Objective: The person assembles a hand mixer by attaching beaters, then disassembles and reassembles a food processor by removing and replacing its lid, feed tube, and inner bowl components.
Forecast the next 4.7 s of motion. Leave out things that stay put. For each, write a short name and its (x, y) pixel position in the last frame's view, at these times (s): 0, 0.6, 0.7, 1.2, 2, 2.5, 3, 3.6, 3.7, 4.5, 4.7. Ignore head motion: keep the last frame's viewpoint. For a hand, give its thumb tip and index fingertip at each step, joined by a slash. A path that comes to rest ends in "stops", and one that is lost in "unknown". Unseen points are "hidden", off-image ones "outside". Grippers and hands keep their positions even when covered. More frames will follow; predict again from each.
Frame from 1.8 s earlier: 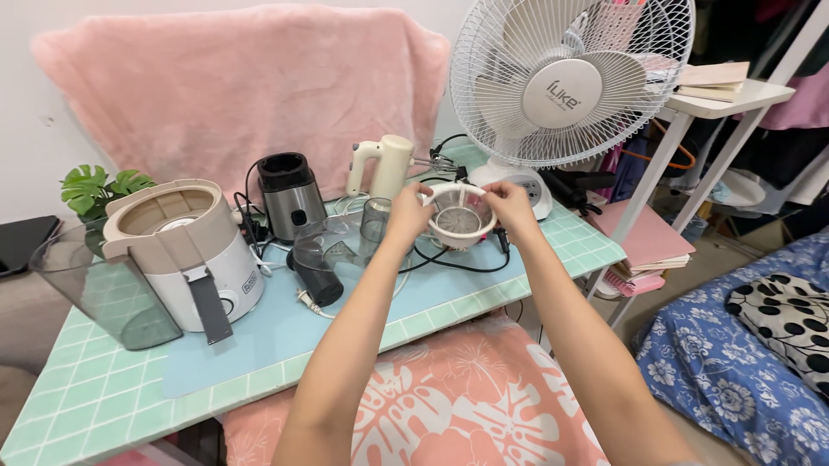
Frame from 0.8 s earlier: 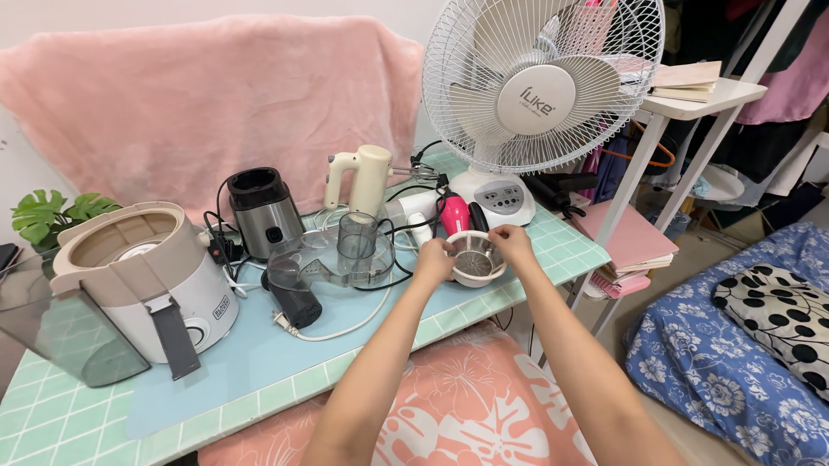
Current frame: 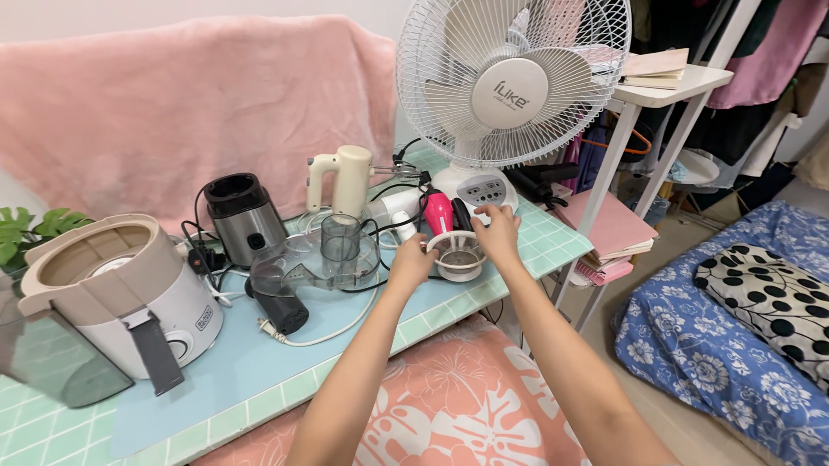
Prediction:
beige juicer bowl with spout: (98, 268) (98, 268) (98, 268) (98, 268) (98, 263) (94, 262) (97, 260) (81, 246) (85, 237) (283, 174) (343, 173)
left hand: (435, 253)/(425, 240) (345, 234)/(335, 219) (301, 227)/(292, 214) (16, 262)/outside (34, 278)/(18, 273) (39, 270)/(17, 274) (43, 275)/(27, 278) (21, 242)/(2, 251) (27, 229)/outside (227, 150)/(222, 156) (300, 150)/(296, 153)
right hand: (475, 221)/(478, 212) (378, 198)/(377, 186) (342, 203)/(341, 190) (179, 243)/(190, 231) (129, 233)/(152, 240) (128, 235)/(153, 238) (129, 233)/(144, 233) (134, 213)/(147, 218) (141, 206)/(153, 211) (326, 161)/(332, 168) (380, 165)/(386, 172)

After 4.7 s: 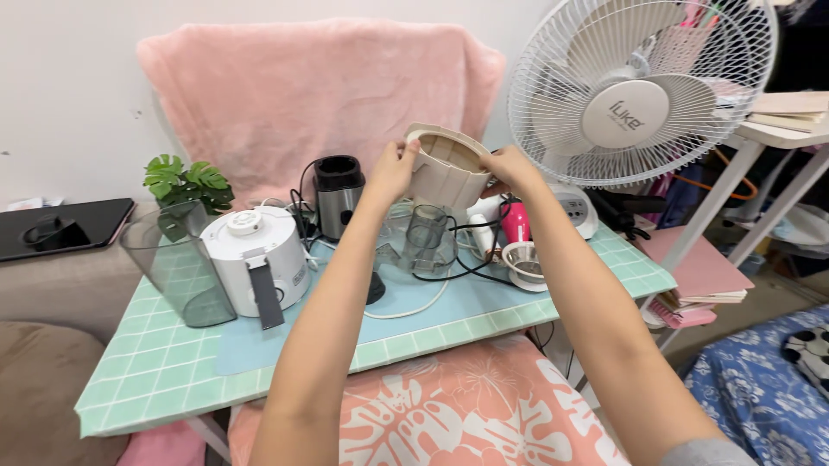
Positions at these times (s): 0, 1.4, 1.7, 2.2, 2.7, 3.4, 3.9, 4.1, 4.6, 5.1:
beige juicer bowl with spout: (447, 166) (501, 206) (492, 206) stops
clear gray pulp container: (176, 265) (176, 265) (176, 265) (176, 265) (176, 265) (176, 265) (171, 265) (173, 269) (140, 298) (73, 348)
left hand: (416, 139)/(406, 142) (483, 197)/(463, 180) (476, 210)/(452, 197) (482, 209)/(451, 199) (481, 194)/(456, 179) (237, 192)/(219, 181) (146, 246)/(133, 237) (153, 255)/(140, 247) (109, 292)/(97, 287) (32, 351)/(14, 343)
right hand: (480, 164)/(481, 172) (535, 196)/(536, 205) (524, 194)/(526, 198) (517, 193)/(523, 187) (507, 178)/(514, 164) (344, 211)/(345, 188) (251, 244)/(246, 219) (218, 259)/(210, 231) (155, 294)/(132, 264) (106, 349)/(89, 293)

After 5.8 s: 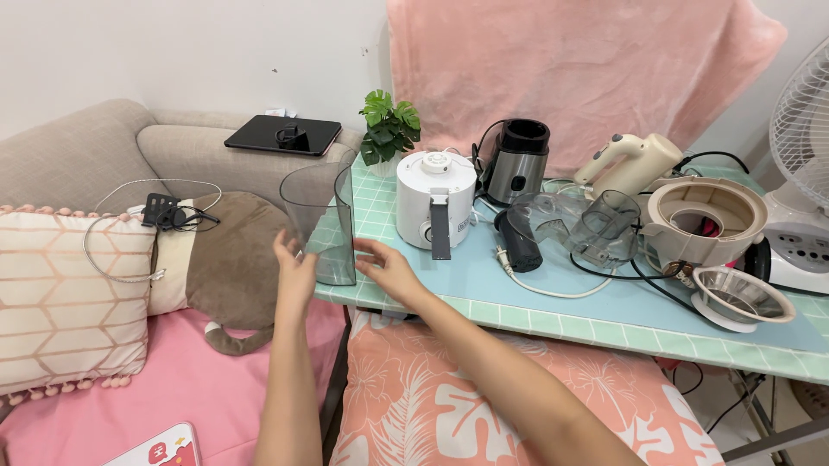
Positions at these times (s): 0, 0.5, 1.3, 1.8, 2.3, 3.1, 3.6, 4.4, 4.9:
beige juicer bowl with spout: (703, 223) (703, 223) (703, 223) (703, 223) (703, 223) (703, 223) (703, 223) (687, 216) (677, 216)
clear gray pulp container: (321, 224) (332, 212) (373, 183) (375, 183) (372, 181) (354, 186) stops
left hand: (314, 253)/(282, 230) (356, 266)/(306, 230) (391, 228)/(349, 194) (392, 227)/(352, 195) (393, 224)/(345, 194) (444, 158)/(403, 112) (547, 177)/(523, 123) (665, 214)/(654, 157) (666, 236)/(654, 192)
right hand: (358, 265)/(354, 242) (363, 261)/(364, 245) (392, 223)/(396, 208) (385, 233)/(402, 213) (382, 240)/(396, 215) (513, 159)/(533, 131) (641, 170)/(665, 147) (740, 219)/(754, 203) (688, 253)/(701, 231)

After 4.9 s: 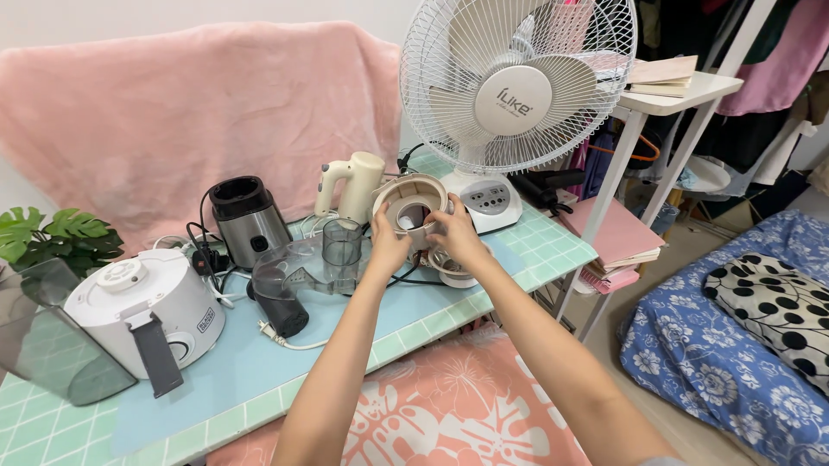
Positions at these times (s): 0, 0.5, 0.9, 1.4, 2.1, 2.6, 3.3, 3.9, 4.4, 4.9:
beige juicer bowl with spout: (412, 212) (406, 188) (337, 161) (171, 214) (108, 259) (113, 261) (133, 257) (142, 251) (142, 249) (132, 256)
clear gray pulp container: (54, 334) (54, 334) (54, 334) (54, 334) (79, 332) (76, 329) (89, 340) stops
left hand: (409, 235)/(383, 201) (388, 230)/(363, 184) (285, 218)/(242, 170) (28, 297)/outside outside outside (39, 259)/(28, 243) (37, 264)/(31, 260) (41, 266)/(38, 259) (31, 273)/(31, 265)
right hand: (428, 242)/(428, 221) (422, 213)/(426, 196) (357, 190)/(360, 168) (188, 246)/(188, 217) (115, 292)/(118, 263) (110, 295)/(113, 271) (126, 226)/(140, 210) (159, 210)/(145, 203) (161, 209)/(149, 203) (143, 217)/(142, 211)

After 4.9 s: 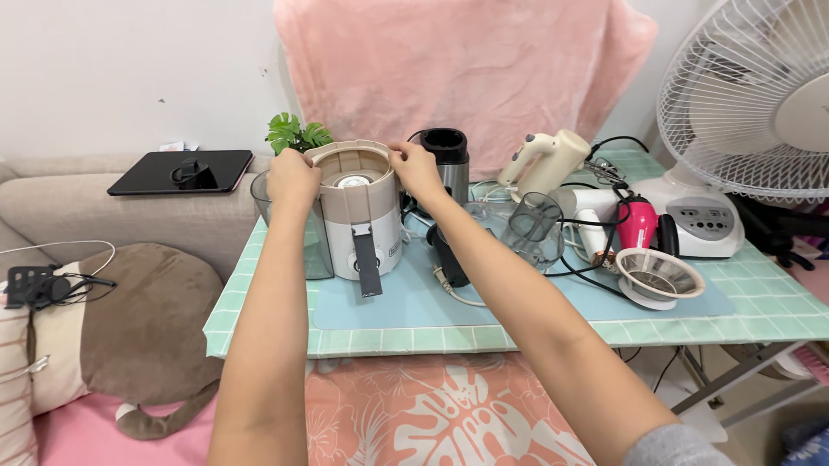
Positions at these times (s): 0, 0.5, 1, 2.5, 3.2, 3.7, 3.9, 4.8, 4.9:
white-rimmed metal mesh filter basket: (657, 278) (657, 278) (657, 278) (657, 278) (657, 278) (667, 280) (668, 279) (653, 223) (634, 206)
beige juicer bowl with spout: (354, 180) (353, 181) (352, 180) (372, 185) stops
left hand: (311, 172)/(311, 166) (311, 173)/(311, 166) (311, 169)/(308, 164) (601, 184)/(582, 143) (654, 240)/(640, 203) (646, 269)/(633, 242) (642, 274)/(633, 248) (624, 222)/(618, 189) (607, 206)/(599, 170)
right hand: (392, 151)/(389, 145) (391, 155)/(389, 149) (387, 161)/(395, 150) (656, 189)/(656, 171) (711, 248)/(715, 234) (695, 284)/(699, 272) (705, 285)/(700, 273) (690, 227)/(687, 211) (668, 209)/(662, 192)

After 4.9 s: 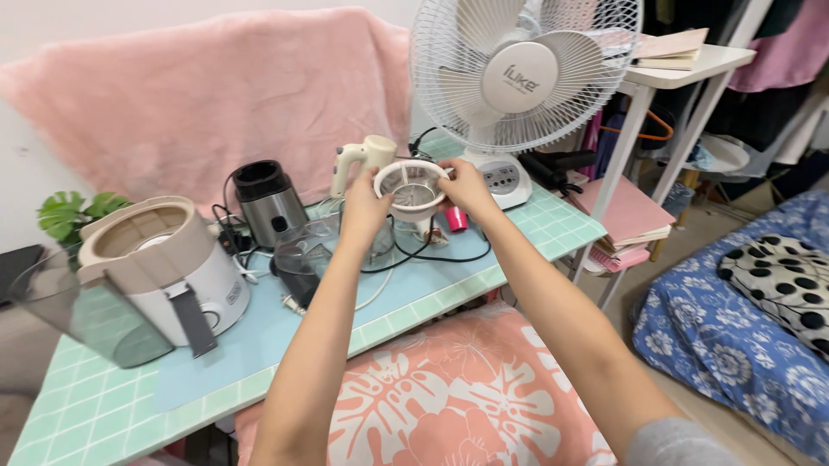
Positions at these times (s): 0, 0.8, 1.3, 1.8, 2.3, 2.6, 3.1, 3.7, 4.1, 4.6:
white-rimmed metal mesh filter basket: (412, 189) (157, 182) (122, 216) (137, 228) (138, 229) (140, 230) (147, 229) stops
left hand: (393, 196)/(376, 167) (110, 192)/(80, 165) (72, 231)/(55, 214) (92, 241)/(74, 226) (97, 243)/(81, 225) (98, 242)/(88, 231) (97, 240)/(90, 236) (112, 247)/(96, 245) (106, 239)/(105, 232) (101, 240)/(101, 232)
right hand: (440, 183)/(435, 169) (207, 167)/(196, 149) (166, 198)/(158, 187) (172, 208)/(171, 198) (169, 208)/(170, 198) (179, 213)/(177, 202) (182, 211)/(180, 201) (183, 215)/(179, 204) (177, 220)/(187, 206) (183, 214)/(192, 208)

